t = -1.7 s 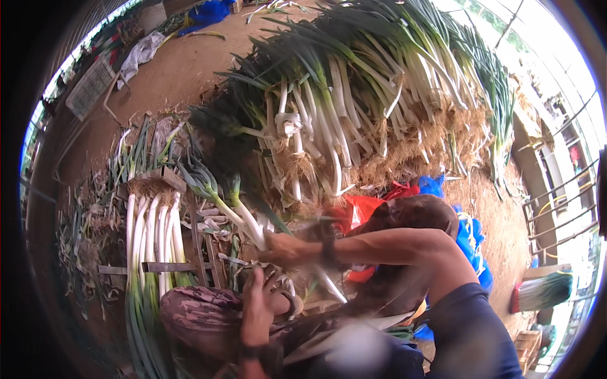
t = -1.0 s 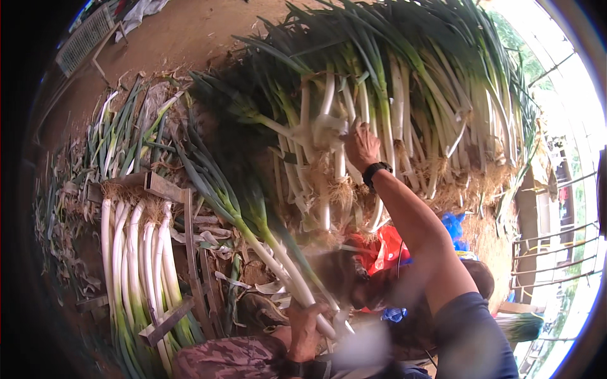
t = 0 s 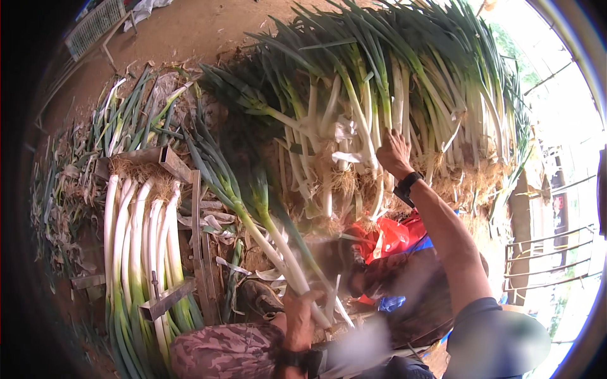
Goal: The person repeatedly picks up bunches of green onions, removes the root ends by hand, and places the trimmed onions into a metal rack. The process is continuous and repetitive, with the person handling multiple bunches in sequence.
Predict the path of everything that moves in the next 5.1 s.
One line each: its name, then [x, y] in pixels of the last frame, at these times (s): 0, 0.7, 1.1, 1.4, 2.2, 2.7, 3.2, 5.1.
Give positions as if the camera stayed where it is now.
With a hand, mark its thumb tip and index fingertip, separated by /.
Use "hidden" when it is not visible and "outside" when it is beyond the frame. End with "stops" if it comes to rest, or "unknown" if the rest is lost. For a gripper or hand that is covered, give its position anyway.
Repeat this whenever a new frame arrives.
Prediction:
bunch of green onions: [260, 227] [260, 221] [262, 232] [264, 241] [281, 231] [276, 233] [293, 218] [312, 317]
thick green onion: [384, 99] [356, 78] [305, 167] [275, 231] [293, 227] [291, 231] hidden hidden
long curved green onion: hidden hidden [367, 119] [367, 119] [367, 119] [370, 139] [363, 141] [406, 206]
left hand: [319, 292]/[314, 282] [325, 293]/[318, 282] [318, 299]/[319, 279] [318, 301]/[321, 285] [325, 290]/[327, 289] [330, 303]/[328, 292] [330, 307]/[330, 291] [338, 373]/[338, 358]
right hand: [381, 142]/[381, 130] [360, 91]/[357, 94] [333, 258]/[342, 256] [330, 307]/[328, 300] [384, 197]/[384, 199] [366, 237]/[367, 236] [368, 208]/[369, 208] [328, 323]/[312, 308]

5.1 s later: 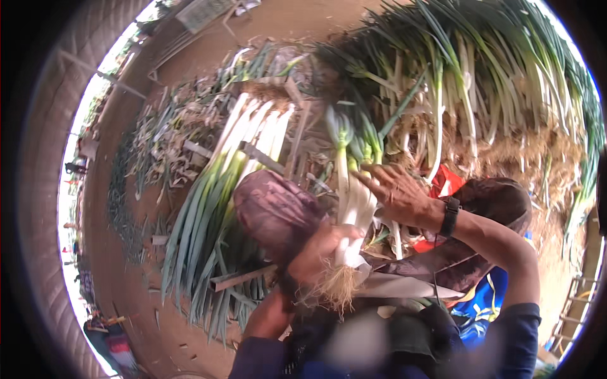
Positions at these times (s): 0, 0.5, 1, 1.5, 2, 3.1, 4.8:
bunch of green onions: [356, 180] [380, 149] [442, 169] [401, 137] [40, 197] [228, 158] [248, 146]
left hand: [357, 247]/[364, 233] [263, 175]/[277, 135] [428, 165]/[429, 124] [431, 111]/[344, 41] unknown
right hand: [371, 210]/[360, 178] [346, 151]/[339, 113] [412, 72]/[387, 38] outside unknown

